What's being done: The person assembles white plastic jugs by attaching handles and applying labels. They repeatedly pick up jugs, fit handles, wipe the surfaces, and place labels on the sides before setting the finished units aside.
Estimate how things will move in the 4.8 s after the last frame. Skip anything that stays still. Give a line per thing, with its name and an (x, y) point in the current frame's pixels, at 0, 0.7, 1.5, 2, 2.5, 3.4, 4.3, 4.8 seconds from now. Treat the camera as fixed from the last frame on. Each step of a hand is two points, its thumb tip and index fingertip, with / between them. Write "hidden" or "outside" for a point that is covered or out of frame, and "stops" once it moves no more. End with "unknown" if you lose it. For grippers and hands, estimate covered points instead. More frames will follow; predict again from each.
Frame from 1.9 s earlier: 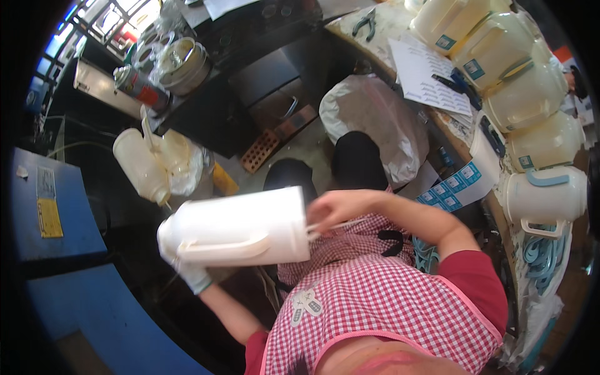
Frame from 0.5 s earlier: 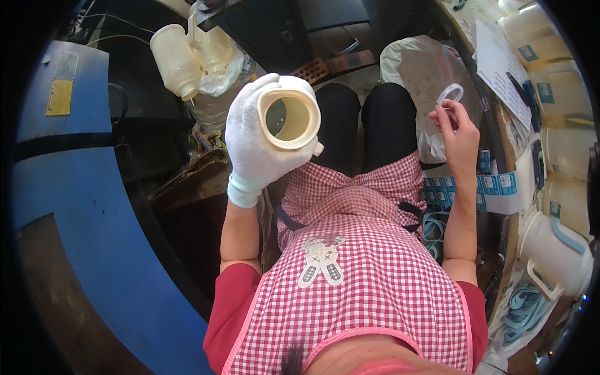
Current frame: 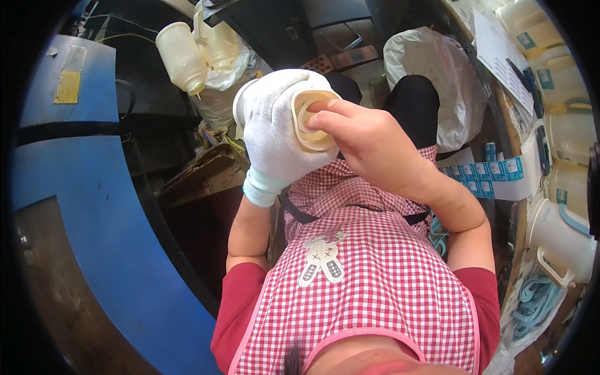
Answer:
white plastic jug: (286, 112) (325, 94) (349, 128) (355, 135) (353, 136) (351, 124) (346, 121) (350, 124)
blue barcode label: hidden hidden (525, 174) (462, 192) (390, 184) (373, 183) hidden hidden
black pen-like knife: (517, 75) (517, 75) (517, 75) hidden hidden hidden (508, 51) (509, 49)
left hand: (334, 141)/(313, 89) (330, 123)/(320, 67) (348, 34)/(362, 42) (352, 37)/(364, 40) (353, 36)/(366, 39) (341, 34)/(357, 37) (356, 31)/(343, 40) (363, 36)/(342, 41)
right hand: (329, 134)/(304, 116) (349, 147)/(332, 139) (524, 170)/(529, 173) (459, 208)/(465, 208) (392, 181)/(398, 169) (389, 168)/(380, 170) (509, 46)/(511, 53) (506, 44)/(512, 49)

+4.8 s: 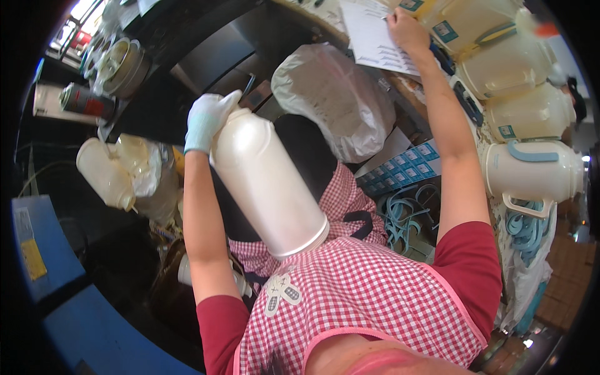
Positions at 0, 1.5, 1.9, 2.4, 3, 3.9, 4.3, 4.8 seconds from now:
white plastic jug: (267, 183) (275, 195) (256, 189) (227, 172) (146, 126) hidden hidden hidden
white plastic jug: hidden hidden hidden hidden hidden outside (316, 210) (293, 171)
black pen-like knife: (392, 19) hidden (408, 41) stops
left hand: (241, 94)/(226, 107) (252, 144)/(234, 136) (224, 100)/(222, 106) (173, 255)/(175, 206) (177, 222)/(203, 181) (76, 89)/(132, 39) unknown
right hand: (387, 15)/(396, 16) (357, 26)/(366, 25) (392, 61)/(395, 63) (334, 43)/(318, 44) unknown

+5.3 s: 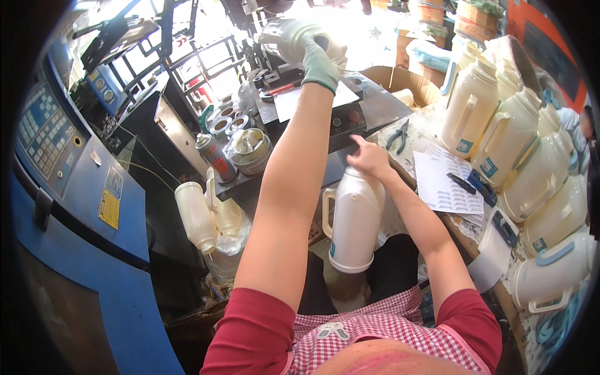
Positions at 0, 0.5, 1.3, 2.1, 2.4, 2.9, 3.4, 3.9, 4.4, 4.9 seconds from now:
white plastic jug: (356, 217) (348, 203) (348, 226) (355, 276) (339, 262) (340, 281) (329, 298) (325, 303) (376, 303) (365, 304)
light blue plastic handle: hidden hidden hidden hidden hidden (498, 334) (345, 215) (342, 224) (350, 238) (348, 221)
left hand: (306, 30)/(320, 39) (304, 31)/(316, 43) (303, 35)/(324, 42) (339, 194)/(338, 186) (313, 202)/(320, 191) (330, 262)/(328, 234) (289, 252)/(311, 241) (293, 273)/(282, 254) (311, 261)/(328, 249) (313, 258)/(319, 244)
right hand: (348, 158)/(351, 137) (337, 150)/(338, 121) (333, 171)/(333, 155) (547, 312)/(552, 312) (557, 306)/(557, 311) (524, 354)/(528, 337) (382, 221)/(380, 223) (371, 238)/(360, 234) (381, 240)/(367, 240) (378, 242)/(368, 241)

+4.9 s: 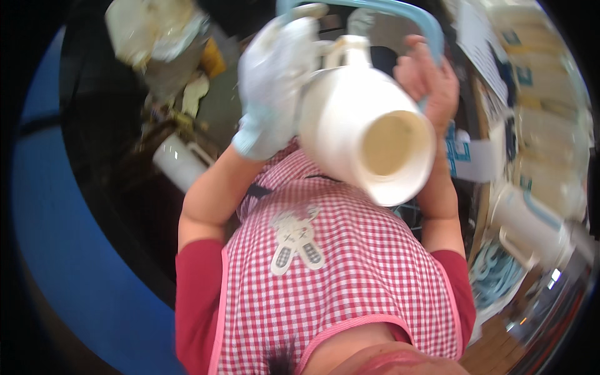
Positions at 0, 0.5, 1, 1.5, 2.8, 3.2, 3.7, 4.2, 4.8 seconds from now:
white plastic jug: (364, 129) (292, 107) (549, 152) (530, 225) stops
white plastic jug: hidden hidden hidden (192, 172) hidden hidden (465, 38) (348, 98) (347, 84)
light blue plastic handle: (370, 5) hidden hidden hidden (542, 209) stops
left hand: (306, 33)/(315, 19) outside (200, 51)/(225, 55) (187, 186)/(187, 192) unknown
right hand: (417, 47)/(400, 39) (400, 46)/(383, 45) (573, 181)/(571, 191) (554, 125)/(563, 138) (428, 133)/(435, 124) (425, 143)/(431, 134) (533, 163)/(520, 107) (384, 92)/outside (409, 84)/(431, 35)

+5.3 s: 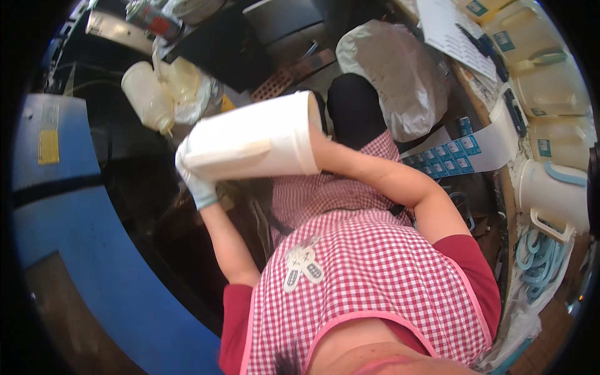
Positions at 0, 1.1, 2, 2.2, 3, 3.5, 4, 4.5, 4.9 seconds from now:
white plastic jug: (251, 139) (209, 156) (246, 145) (248, 140) (215, 154) (322, 145) (319, 152) (335, 151) (336, 143)
white plastic jug: hidden hidden hidden hidden hidden hidden (209, 268) (209, 268) (255, 262)
strip of blue labels: (445, 157) (445, 157) (445, 157) (445, 157) (445, 157) (444, 141) (467, 146) (473, 141) (474, 136)
left hand: (181, 155)/(186, 141) (180, 156)/(161, 151) (290, 149)/(252, 117) (288, 142)/(258, 112) (193, 140)/(189, 90) (280, 44)/(288, 44) (320, 59)/(318, 59) (320, 84)/(315, 78) (247, 250)/(245, 245)
right hand: (277, 154)/(265, 139) (384, 89)/(384, 88) (289, 163)/(257, 146) (290, 166)/(262, 148) (452, 147)/(456, 141) (489, 137)/(494, 130) (518, 129)/(522, 126) (515, 123)/(518, 118) (515, 120)/(518, 117)

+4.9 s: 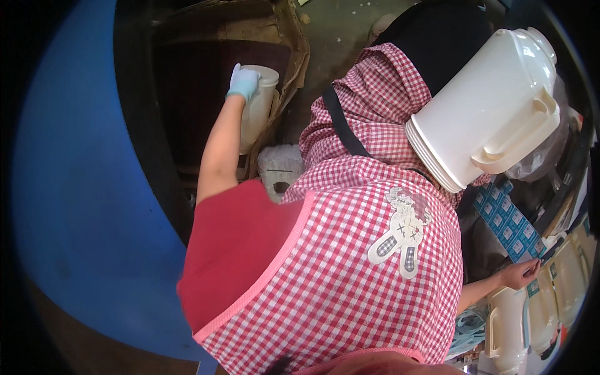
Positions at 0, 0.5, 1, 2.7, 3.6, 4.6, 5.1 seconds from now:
white plastic jug: (486, 108) (486, 108) (486, 108) (470, 119) (477, 108) (453, 77) (464, 82)
white plastic jug: (257, 105) (254, 113) (288, 91) (332, 131) hidden hidden hidden
strip of blue labels: (508, 223) (506, 229) (492, 225) (492, 204) stops
left hand: (259, 87)/(260, 81) (265, 140)/(272, 133) (298, 68)/(301, 58) (538, 55)/(524, 75) (539, 68)/(532, 69) (518, 28)/(507, 27) (525, 33)/(512, 27)
right hand: (535, 261)/(537, 262) (534, 258)/(537, 264) (521, 259)/(526, 262) (457, 151)/(463, 142) (497, 119)/(485, 94) (590, 167)/(588, 170) unknown

